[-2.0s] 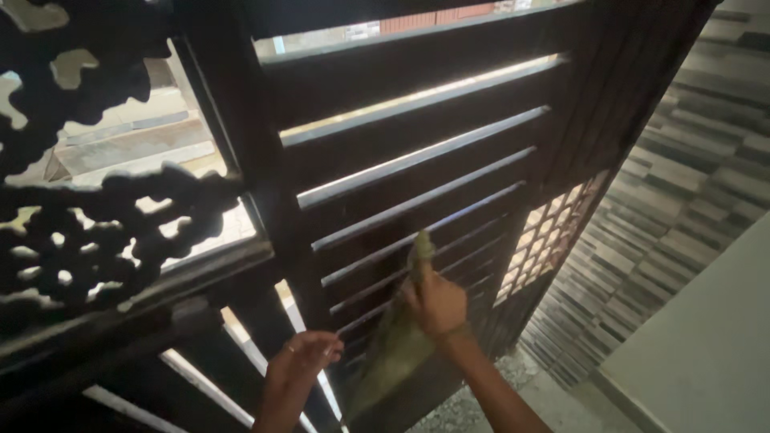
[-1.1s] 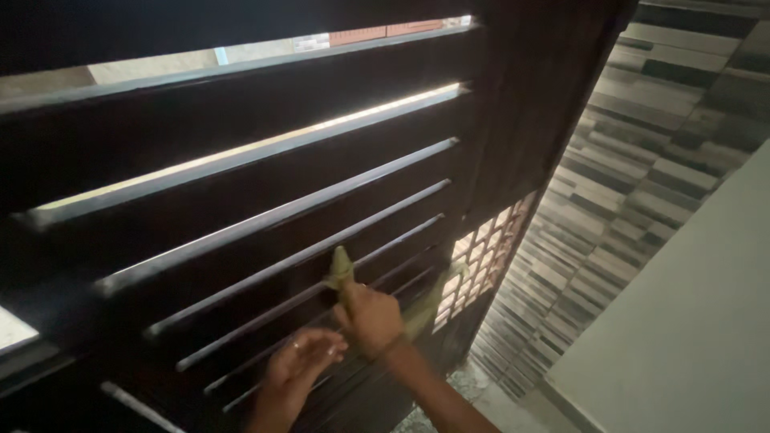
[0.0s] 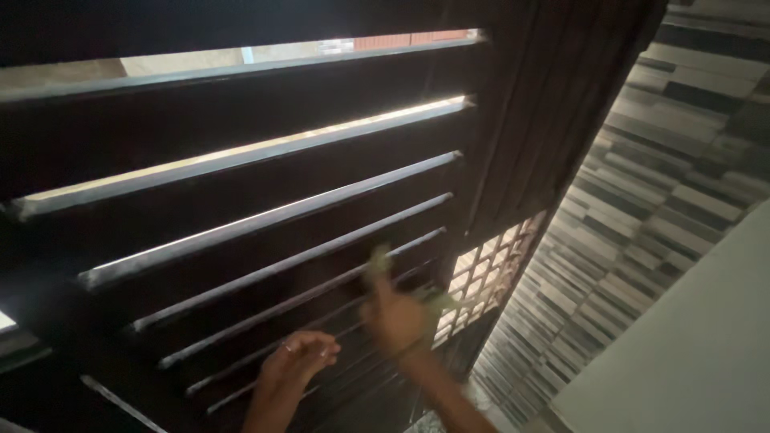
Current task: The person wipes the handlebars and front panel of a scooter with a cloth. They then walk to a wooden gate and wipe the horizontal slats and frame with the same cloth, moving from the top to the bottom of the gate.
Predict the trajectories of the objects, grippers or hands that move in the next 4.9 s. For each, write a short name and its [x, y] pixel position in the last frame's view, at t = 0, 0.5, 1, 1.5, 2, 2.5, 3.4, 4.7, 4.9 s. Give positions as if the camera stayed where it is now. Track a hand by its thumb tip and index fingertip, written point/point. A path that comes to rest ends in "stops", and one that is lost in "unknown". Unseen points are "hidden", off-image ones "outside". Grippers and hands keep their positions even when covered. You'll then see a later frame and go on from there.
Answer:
olive green cloth: [399, 295] [367, 346] [310, 375] [253, 428] [477, 338] [467, 339] [472, 319] [520, 292] [498, 282]
left hand: [319, 345]/[330, 347] [243, 375]/[253, 364] [203, 389]/[219, 382] [230, 381]/[244, 376] [408, 321]/[411, 315] [424, 312]/[424, 308] [432, 324]/[434, 319] [476, 293]/[474, 294] [477, 293]/[475, 293]
right hand: [373, 305]/[384, 264] [356, 300]/[381, 265] [340, 315]/[364, 279] [273, 384]/[283, 359] [462, 307]/[473, 281] [464, 309]/[460, 278] [467, 291]/[458, 266] [480, 287]/[474, 258] [487, 277]/[475, 258]

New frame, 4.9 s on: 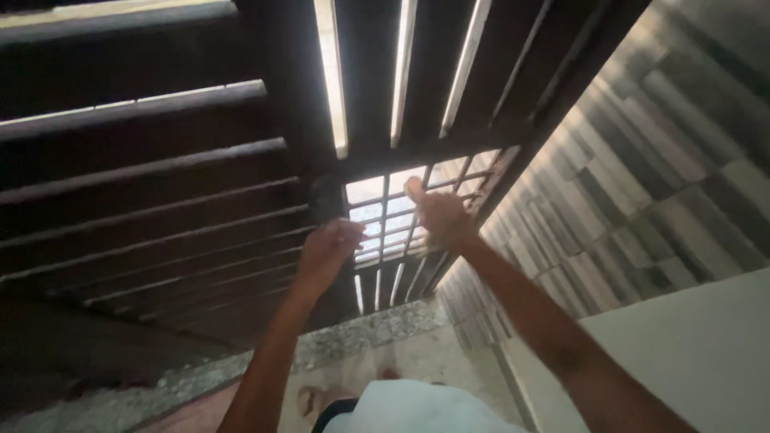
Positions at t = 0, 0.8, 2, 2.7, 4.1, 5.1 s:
olive green cloth: [423, 223] [407, 248] [433, 244] [429, 254] outside outside
left hand: [356, 234]/[362, 232] [375, 220]/[379, 220] [362, 227]/[366, 225] [345, 242]/[351, 237] outside outside
right hand: [412, 213]/[406, 186] [406, 217]/[402, 189] [437, 205]/[440, 174] [384, 257]/[392, 219] outside outside

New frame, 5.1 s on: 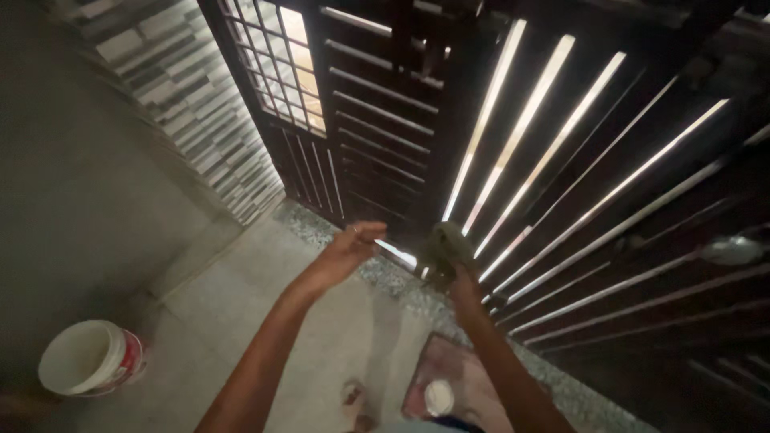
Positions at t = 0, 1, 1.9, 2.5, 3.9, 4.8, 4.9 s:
olive green cloth: [445, 253] [456, 156] [453, 145] [482, 237] [270, 144] outside outside
dark brown slatted gate door: [349, 126] [349, 126] [360, 41] [331, 58] [115, 116] [22, 80] [28, 73]
left hand: [376, 250]/[385, 228] [351, 8]/outside outside [354, 11]/outside outside outside outside
right hand: [455, 255]/[447, 250] [464, 161]/[465, 156] [455, 152]/[470, 137] [494, 236]/[510, 227] [276, 139]/[263, 116] [6, 114]/outside outside

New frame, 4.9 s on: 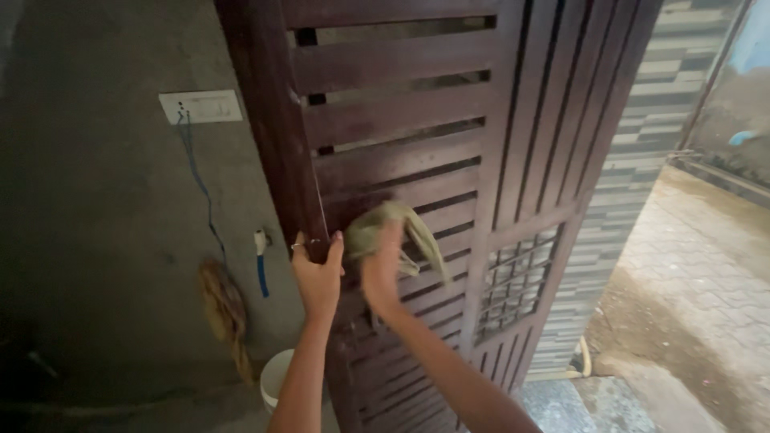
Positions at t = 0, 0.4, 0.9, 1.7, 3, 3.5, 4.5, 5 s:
olive green cloth: [387, 235] [438, 211] [360, 230] [383, 226] [541, 228] [516, 176] [468, 278] [463, 287]
dark brown slatted gate door: [433, 223] [435, 211] [451, 197] [453, 220] [449, 224] [454, 174] [455, 238] [436, 246]
left hand: [337, 235]/[319, 228] [335, 232]/[327, 235] [334, 232]/[324, 236] [335, 231]/[332, 244] [335, 236]/[311, 238] [443, 203]/[424, 177] [430, 251]/[413, 224] [387, 302]/[360, 285]
right hand: [376, 252]/[393, 219] [441, 206]/[469, 181] [354, 255]/[344, 216] [389, 235]/[374, 210] [530, 234]/[534, 210] [509, 180]/[518, 147] [462, 296]/[459, 271] [442, 300]/[444, 268]

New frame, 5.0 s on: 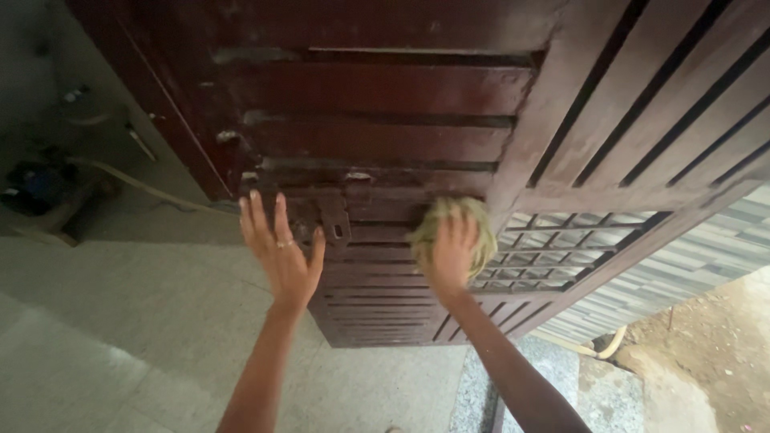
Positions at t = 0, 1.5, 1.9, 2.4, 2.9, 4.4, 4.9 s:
olive green cloth: [452, 238] [411, 244] [384, 248] [393, 251] [360, 275] [364, 241] [382, 264]
dark brown slatted gate door: [433, 174] [381, 176] [381, 173] stops
left hand: [321, 226]/[283, 194] [336, 255]/[298, 171] [334, 257]/[307, 168] [332, 252]/[310, 158] [330, 245]/[316, 151] [331, 235]/[328, 162] [330, 232]/[330, 163]
right hand: [420, 242]/[437, 206] [412, 233]/[429, 208] [413, 243]/[419, 207] [419, 244]/[427, 205] [364, 243]/[369, 201] [379, 261]/[383, 229] [367, 257]/[368, 221]

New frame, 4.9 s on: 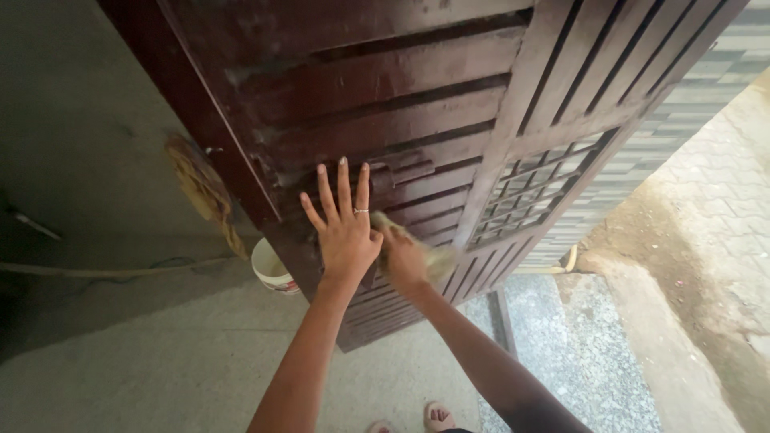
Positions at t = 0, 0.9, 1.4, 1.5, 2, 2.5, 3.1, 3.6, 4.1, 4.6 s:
olive green cloth: [415, 250] [437, 230] [403, 256] [423, 242] [365, 321] [318, 293] [131, 198] [149, 177] [194, 107] [236, 149]
dark brown slatted gate door: [421, 156] [425, 162] [419, 164] [427, 165] [417, 170] [406, 173] [308, 158] hidden hidden hidden
left hand: [373, 234]/[364, 166] [365, 229]/[365, 171] [361, 224]/[365, 173] [359, 221]/[365, 172] [360, 251]/[360, 213] [152, 303]/[156, 288] [62, 226]/[61, 204] [86, 105]/[67, 76] [67, 45]/[48, 10] [136, 34]/outside
right hand: [397, 249]/[388, 215] [455, 230]/[466, 196] [429, 247]/[431, 207] [439, 242]/[453, 202] [378, 318]/[377, 271] [287, 309]/[333, 282] [147, 216]/[138, 171] [166, 173]/[177, 127] [195, 96]/[206, 52] [244, 141]/[266, 98]

